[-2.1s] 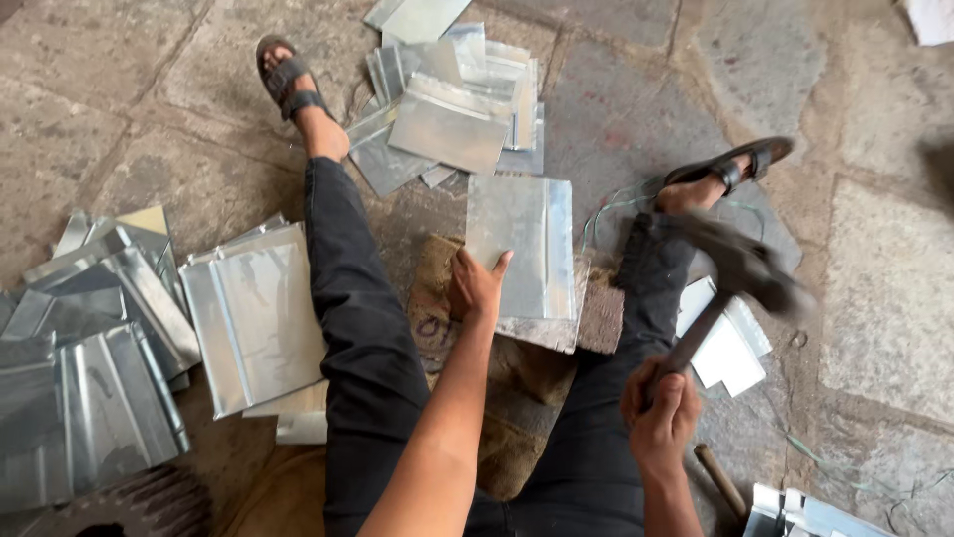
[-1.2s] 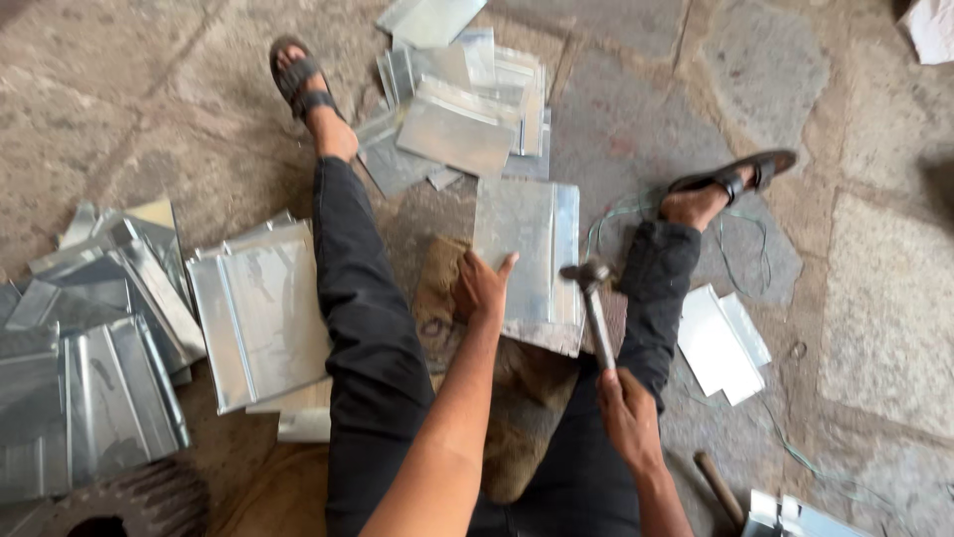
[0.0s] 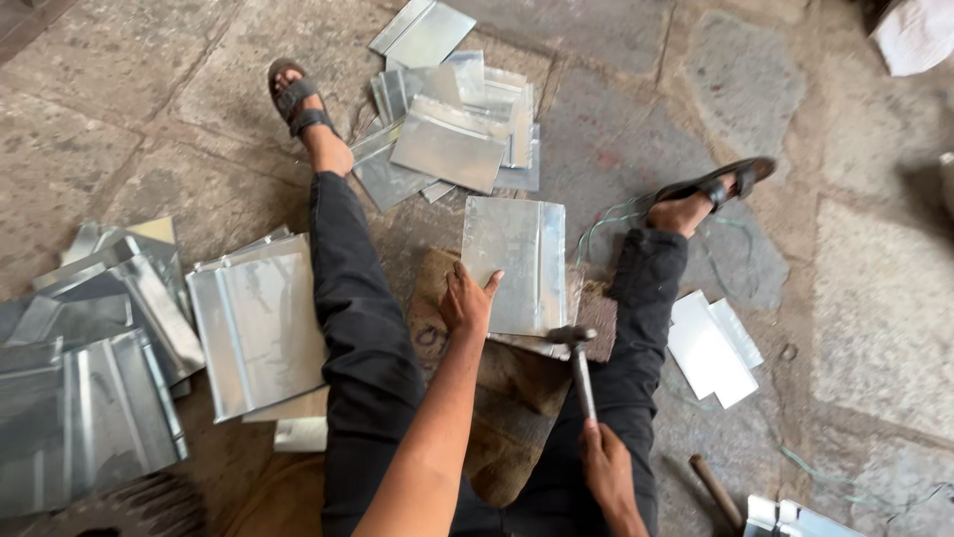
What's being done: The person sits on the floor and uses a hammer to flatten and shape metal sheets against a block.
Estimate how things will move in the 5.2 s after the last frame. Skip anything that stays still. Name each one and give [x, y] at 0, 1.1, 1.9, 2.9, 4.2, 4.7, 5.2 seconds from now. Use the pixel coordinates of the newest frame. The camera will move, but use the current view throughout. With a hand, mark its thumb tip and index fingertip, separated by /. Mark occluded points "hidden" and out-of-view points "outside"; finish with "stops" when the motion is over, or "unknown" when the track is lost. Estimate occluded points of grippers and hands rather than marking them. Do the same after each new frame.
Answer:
hammer: [581, 373] [614, 329] [582, 312] [572, 311] [577, 329] [587, 336] [581, 331]
ridged metal sheet: [513, 265] [509, 346] [506, 352] [509, 346] [504, 343] [504, 258] [469, 105]
left hand: [503, 274]/[454, 264] [492, 357]/[457, 314] [484, 353]/[453, 311] [491, 361]/[453, 313] [478, 355]/[438, 322] [444, 267]/[450, 264] [371, 238]/[360, 235]
right hand: [591, 419]/[583, 444] [610, 380]/[609, 381] [588, 362]/[586, 373] [590, 350]/[591, 364] [585, 375]/[583, 392] [594, 372]/[578, 395] [596, 369]/[580, 393]

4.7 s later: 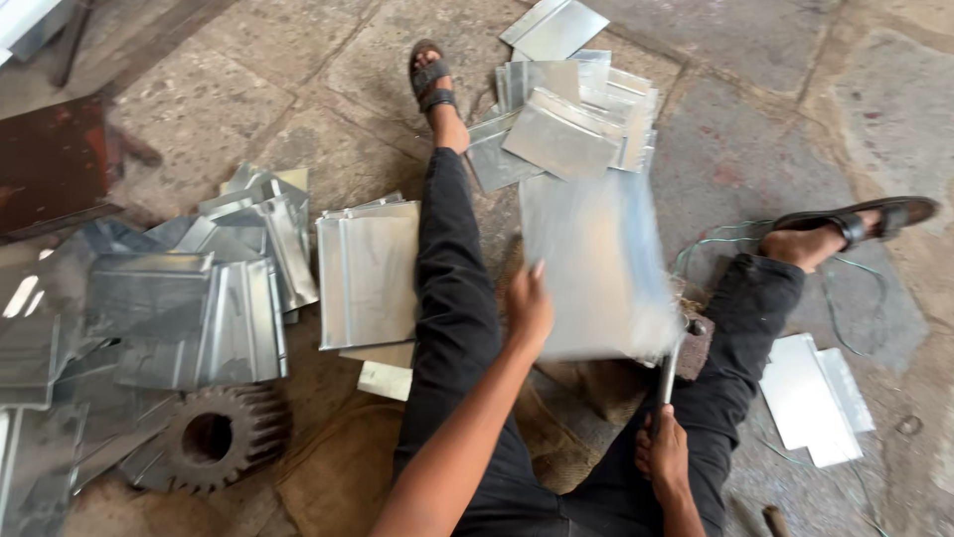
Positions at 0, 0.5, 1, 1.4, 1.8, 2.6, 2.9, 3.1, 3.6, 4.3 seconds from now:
hammer: [671, 365] [665, 359] [659, 356] [656, 355] [659, 361] [668, 366] [682, 374] [690, 381] [682, 378] [688, 383]
ridged metal sheet: [596, 268] [594, 113] stops
ridged metal sheet: [368, 279] [368, 279] [374, 283] [351, 319] [351, 308] [536, 283] [590, 292] [617, 297] [600, 296] [599, 261]
left hand: [538, 266]/[544, 264] [474, 225]/[464, 221] [324, 317]/[317, 320] [305, 361]/[299, 366] [303, 335]/[295, 339] [488, 318]/[488, 322] [579, 335]/[567, 336] [624, 358]/[608, 364] [540, 269]/[521, 259] [550, 276]/[530, 282]
right hand: [671, 404]/[648, 423] [674, 402]/[650, 422] [665, 395]/[643, 417] [662, 392]/[641, 415] [663, 399]/[642, 422] [665, 417]/[678, 401] [677, 426]/[693, 409] [680, 429]/[694, 414] [665, 425]/[687, 409] [674, 427]/[669, 421]

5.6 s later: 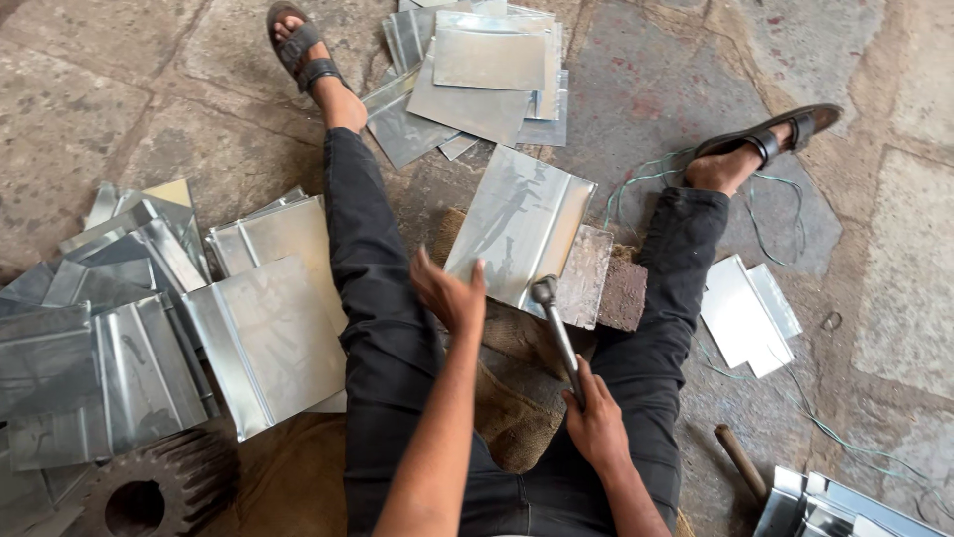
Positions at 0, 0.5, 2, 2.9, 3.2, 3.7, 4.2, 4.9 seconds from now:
hammer: [560, 336] [568, 330] [586, 324] [852, 327] [654, 305] [877, 440] [726, 255] [742, 227]
ridged metal sheet: [519, 230] [535, 231] [529, 206] [525, 208] [525, 209] [523, 214] [517, 222] [514, 222]
left hand: [490, 262]/[428, 249] [506, 248]/[463, 213] [506, 212]/[457, 195] [501, 218]/[457, 210] [501, 221]/[460, 215] [497, 222]/[460, 223] [489, 229]/[455, 231] [486, 232]/[453, 236]
right hand: [567, 393]/[580, 355] [563, 376]/[567, 380] [602, 372]/[598, 392] [747, 417]/[714, 390] [635, 364]/[630, 364] [785, 431]/[744, 375] [709, 348]/[685, 362] [729, 333]/[699, 338]

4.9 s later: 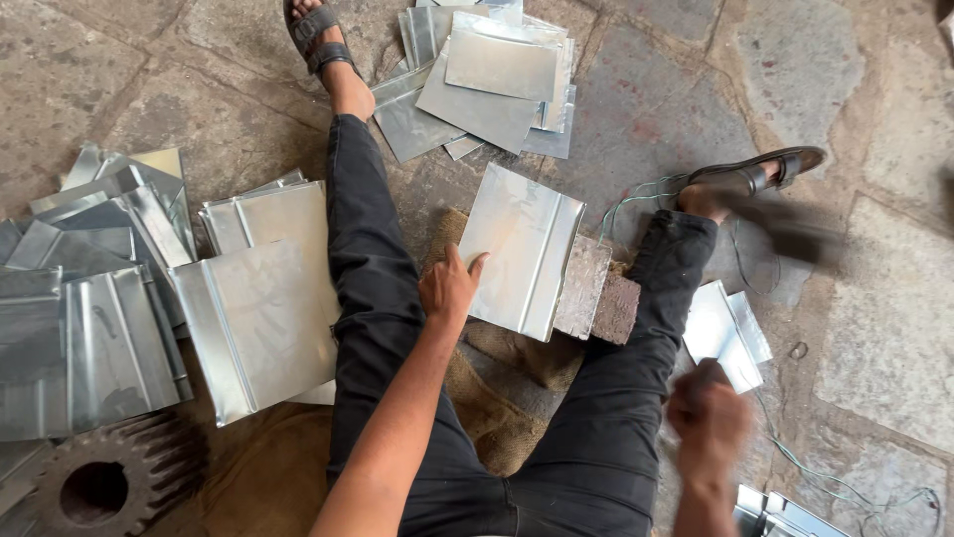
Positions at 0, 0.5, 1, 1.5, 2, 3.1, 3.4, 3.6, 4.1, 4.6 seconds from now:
hammer: [745, 286] [593, 318] [833, 457] [772, 317] [604, 327] [879, 445] [625, 307] [788, 270] [625, 305] [835, 347]
ridged metal sheet: [517, 251] [513, 260] [515, 273] [516, 286] [515, 300] stops
left hand: [488, 258]/[454, 257] [484, 269]/[447, 263] [484, 276]/[452, 276] [481, 285]/[451, 288] [478, 289]/[449, 288] [473, 292]/[447, 299] stops
right hand: [729, 383]/[696, 384] [612, 368]/[610, 388] [709, 415]/[693, 387] [724, 409]/[689, 410] [623, 377]/[622, 390] [817, 444]/[777, 386] [642, 359]/[632, 372] [761, 361]/[730, 370] [633, 353]/[629, 371] [740, 365]/[710, 333]

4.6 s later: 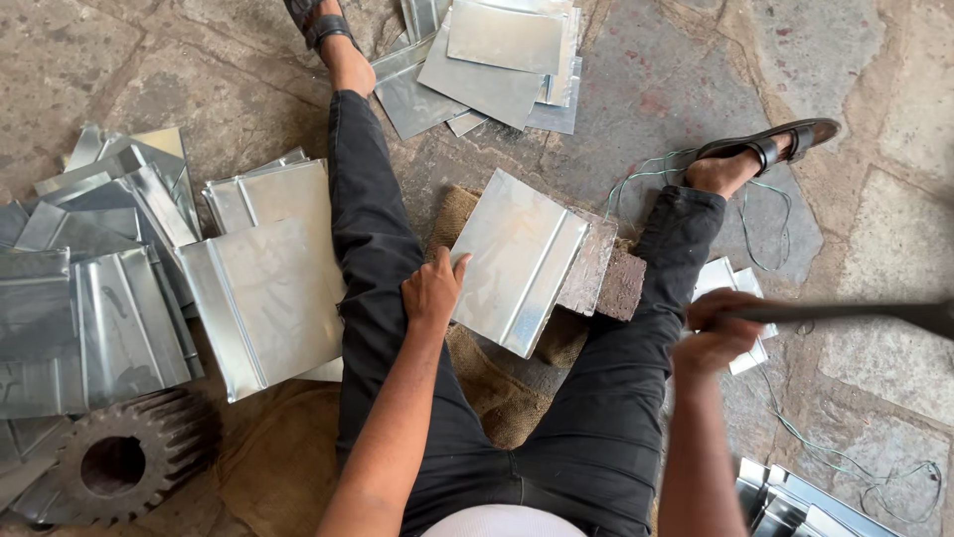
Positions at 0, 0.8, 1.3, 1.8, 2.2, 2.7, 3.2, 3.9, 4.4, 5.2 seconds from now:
hammer: [842, 312] [751, 287] [872, 327] [740, 242] [668, 288] [879, 394] [801, 257] [746, 265] [604, 291] [639, 289]
ridged metal sheet: [514, 261] [516, 262] [515, 259] [516, 260] [517, 259] [516, 257] [515, 259] [515, 252] [515, 239] [514, 242]
right hand: [742, 331]/[713, 299] [676, 331]/[669, 320] [798, 359]/[761, 345] [710, 330]/[693, 348] [660, 342]/[648, 350] [809, 408]/[779, 373] [754, 356]/[729, 358] [722, 358]/[707, 367] [623, 347]/[622, 362] [642, 353]/[634, 370]

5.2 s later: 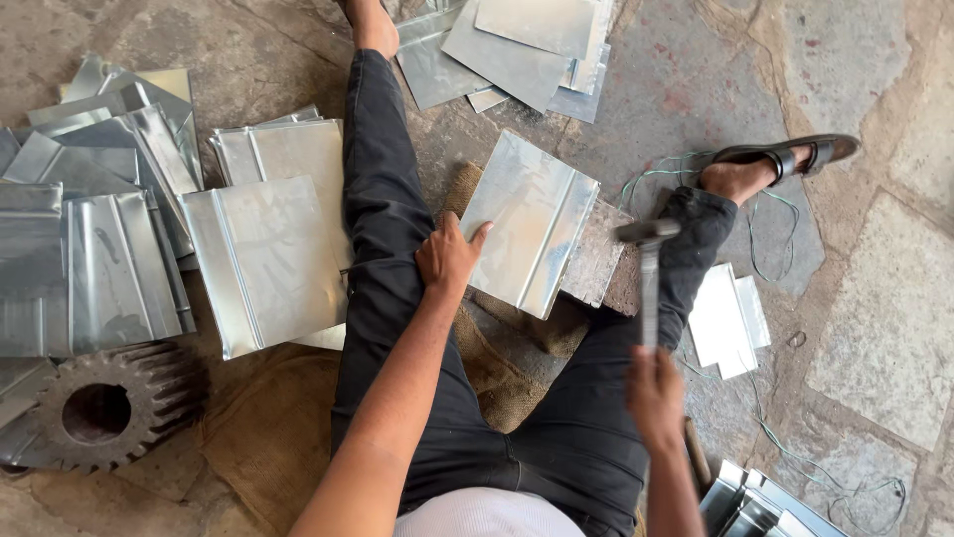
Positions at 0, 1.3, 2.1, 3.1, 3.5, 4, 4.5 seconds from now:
hammer: [648, 283] [603, 301] [612, 300] [852, 338] [594, 308] [833, 429] [720, 320]
ridged metal sheet: [526, 222] [524, 205] [524, 199] [520, 191] [520, 187] stops
left hand: [488, 220]/[453, 223] [492, 222]/[455, 220] [489, 206]/[455, 208] [480, 204]/[452, 211] [482, 203]/[457, 210] [477, 200]/[454, 208] [476, 196]/[454, 204]
right hand: [645, 346]/[633, 362] [651, 369]/[647, 383] [613, 361]/[606, 377] [760, 400]/[744, 385] [609, 369]/[606, 390] [713, 429]/[691, 401] [691, 409]/[673, 416]

